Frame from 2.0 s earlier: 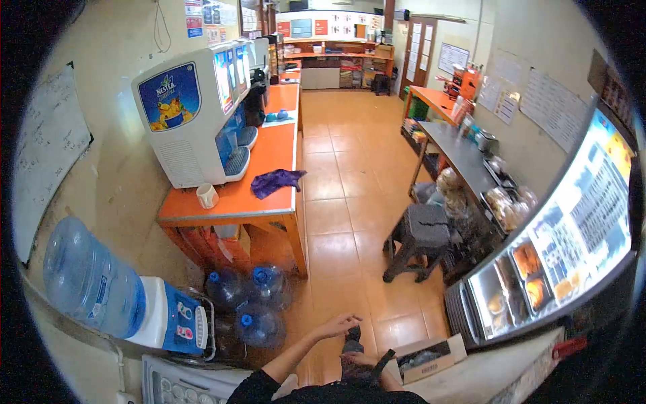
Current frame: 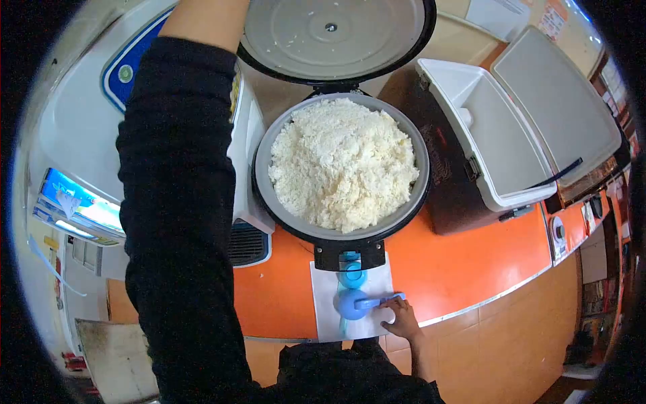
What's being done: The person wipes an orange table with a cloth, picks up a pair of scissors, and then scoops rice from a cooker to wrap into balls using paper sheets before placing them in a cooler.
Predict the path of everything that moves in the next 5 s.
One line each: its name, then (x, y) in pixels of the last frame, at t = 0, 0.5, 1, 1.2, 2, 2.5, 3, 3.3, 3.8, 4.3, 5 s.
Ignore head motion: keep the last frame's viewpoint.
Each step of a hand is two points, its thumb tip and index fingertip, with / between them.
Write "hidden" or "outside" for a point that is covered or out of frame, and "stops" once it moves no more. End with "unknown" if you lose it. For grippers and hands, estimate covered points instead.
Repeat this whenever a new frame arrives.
blue plastic ladle: hidden hidden hidden (417, 171) (365, 170) (409, 107) (464, 236) (434, 271) (406, 264) (425, 246) (427, 247)
light teal rice paddle: (346, 322) (346, 322) (346, 322) (346, 322) (346, 322) (346, 322) (345, 295) (341, 298) (338, 321) (423, 296) (436, 303)
small teal bowl: (351, 276) (351, 276) (351, 276) (351, 276) (351, 276) (351, 276) (351, 276) (351, 276) (351, 276) (351, 276) (338, 300)

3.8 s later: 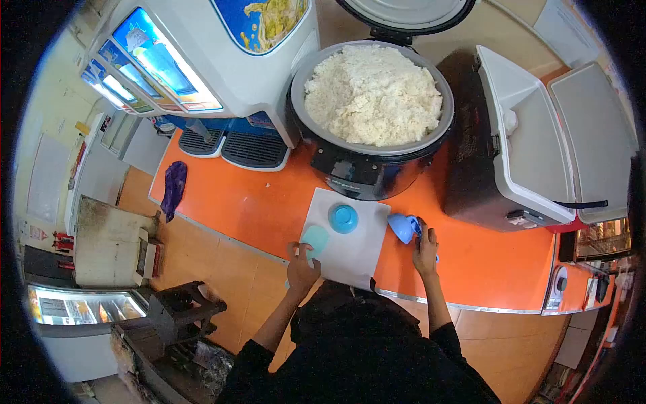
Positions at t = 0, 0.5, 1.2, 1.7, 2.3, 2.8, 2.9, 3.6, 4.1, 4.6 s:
blue plastic ladle: (405, 228) (430, 222) (432, 224) (432, 224) (432, 224) (432, 224) (432, 224) (427, 224) (410, 70) (369, 72)
light teal rice paddle: (314, 242) (410, 261) (423, 266) stops
small teal bowl: (343, 217) (343, 217) (325, 228) (392, 219) (404, 239) (388, 235) (373, 239) (386, 238) stops
stack of white paper sheets: (342, 240) (342, 240) (350, 238) (343, 238) (309, 229) (340, 248) (343, 242) stops
left hand: (315, 260)/(311, 248) (389, 280)/(401, 269) (321, 244)/(303, 239) (315, 246)/(313, 238) (301, 264)/(321, 226) (307, 255)/(315, 225) (306, 252)/(313, 222) (317, 214)/(313, 194) (340, 183)/(304, 159) (339, 184)/(306, 170)
right hand: (414, 244)/(418, 221) (436, 240)/(441, 222) (321, 238)/(332, 213) (383, 223)/(400, 214) (398, 241)/(413, 231) (385, 243)/(402, 223) (369, 249)/(382, 225) (445, 236)/(449, 223) (445, 74)/(439, 51) (387, 62)/(375, 48)

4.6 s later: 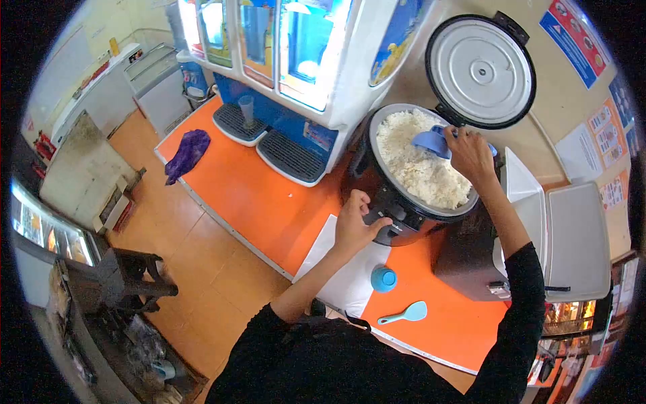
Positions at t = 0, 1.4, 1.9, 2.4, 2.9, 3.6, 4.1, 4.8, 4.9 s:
blue plastic ladle: (434, 142) hidden hidden hidden hidden hidden hidden (450, 136) (450, 136)
round translucent plastic container: hidden (161, 371) (161, 371) (161, 371) (161, 371) (161, 371) (158, 335) (269, 225) (277, 219)
mint green rice paddle: hidden (158, 372) (158, 372) (158, 372) (158, 372) (161, 369) (156, 335) (270, 231) (277, 225)
small teal bowl: hidden hidden hidden hidden hidden (162, 370) (159, 330) (276, 217) (282, 213)
left hand: (391, 222)/(368, 200) (207, 369)/(206, 366) (180, 360)/(184, 362) (162, 369)/(167, 370) (162, 364)/(167, 363) (168, 373)/(173, 371) (165, 346)/(159, 345) (256, 240)/(247, 226) (265, 235)/(255, 222)
right hand: (460, 145)/(457, 132) (255, 323)/(246, 301) (194, 281)/(189, 260) (189, 387)/(192, 376) (234, 361)/(235, 358) (249, 361)/(255, 364) (285, 365)/(281, 366) (317, 273)/(324, 273) (321, 273)/(325, 272)

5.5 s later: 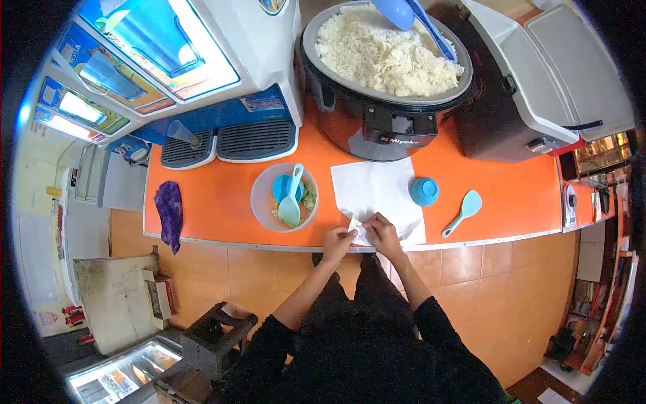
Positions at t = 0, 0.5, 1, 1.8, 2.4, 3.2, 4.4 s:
blue plastic ladle: (400, 13) (400, 13) (400, 13) (400, 13) (400, 13) (400, 13) (377, 77)
single white paper sheet: (378, 201) (380, 203) (380, 204) (341, 205) (280, 193) (283, 189) (280, 192)
left hand: (357, 231)/(353, 237) (351, 230)/(351, 240) (350, 235)/(345, 244) (324, 218)/(307, 193) (270, 213)/(255, 188) (295, 206)/(269, 175) (282, 204)/(277, 197)
right hand: (367, 227)/(366, 225) (363, 236)/(365, 230) (371, 224)/(372, 225) (403, 214)/(403, 203) (290, 212)/(279, 200) (296, 208)/(291, 187) (413, 96)/(418, 80)

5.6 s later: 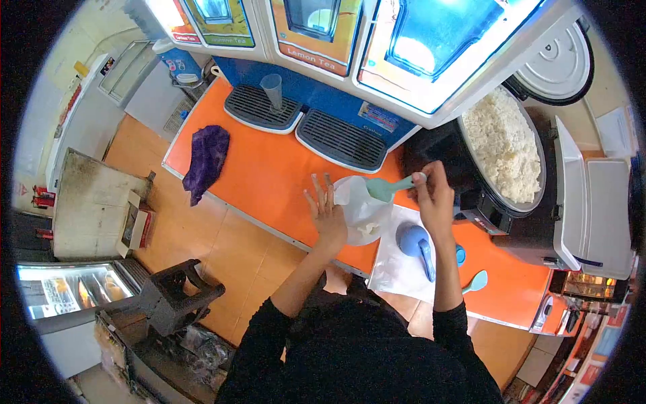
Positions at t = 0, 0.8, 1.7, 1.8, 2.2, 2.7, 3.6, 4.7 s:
mint green rice paddle: (384, 188) (368, 214) (393, 207) (394, 208) (404, 206) (286, 183) (272, 185) (272, 185)
small teal bowl: hidden hidden (364, 201) (363, 202) (362, 197) (279, 194) (272, 185) (272, 185)
left hand: (335, 212)/(333, 210) (335, 216)/(335, 193) (357, 192)/(353, 192) (356, 191)/(352, 192) (351, 195)/(349, 191) (267, 191)/(266, 198) (339, 237)/(340, 230) (335, 213)/(336, 200)
right hand: (415, 176)/(420, 177) (387, 224)/(393, 220) (406, 215)/(413, 216) (404, 216)/(411, 217) (425, 223)/(431, 222) (340, 200)/(340, 202) (354, 230)/(352, 222) (353, 225)/(349, 205)

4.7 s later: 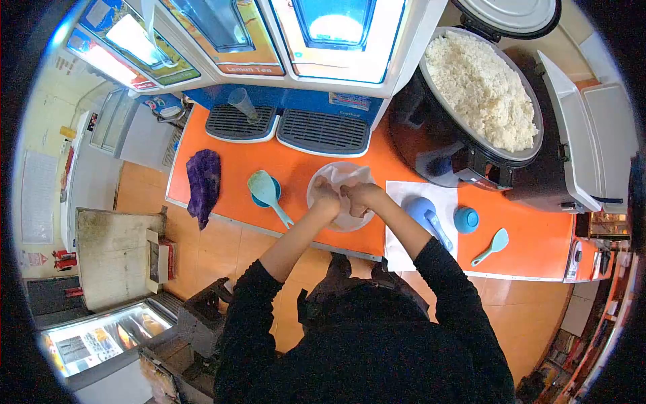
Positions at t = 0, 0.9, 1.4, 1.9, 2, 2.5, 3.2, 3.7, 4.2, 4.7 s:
blue plastic ladle: (422, 213) (422, 213) (422, 213) (427, 213) (424, 219) (512, 79) (497, 106) (492, 115) (487, 105) (512, 84)
single white paper sheet: (343, 192) (345, 194) (346, 195) (342, 192) (344, 193) (377, 212) stops
left hand: (333, 203)/(332, 190) (325, 215)/(332, 184) (343, 224)/(333, 180) (353, 215)/(347, 183) (354, 215)/(346, 183) (418, 199)/(404, 163) (488, 188)/(490, 113) (510, 165)/(491, 91) (512, 121)/(470, 64) (539, 77)/(493, 23)
right hand: (351, 213)/(345, 193) (350, 216)/(336, 183) (355, 212)/(348, 198) (438, 237)/(446, 228) (448, 240)/(456, 227) (543, 90)/(545, 83) (517, 100)/(528, 113) (511, 109)/(524, 123) (501, 91)/(523, 103) (536, 103)/(541, 110)

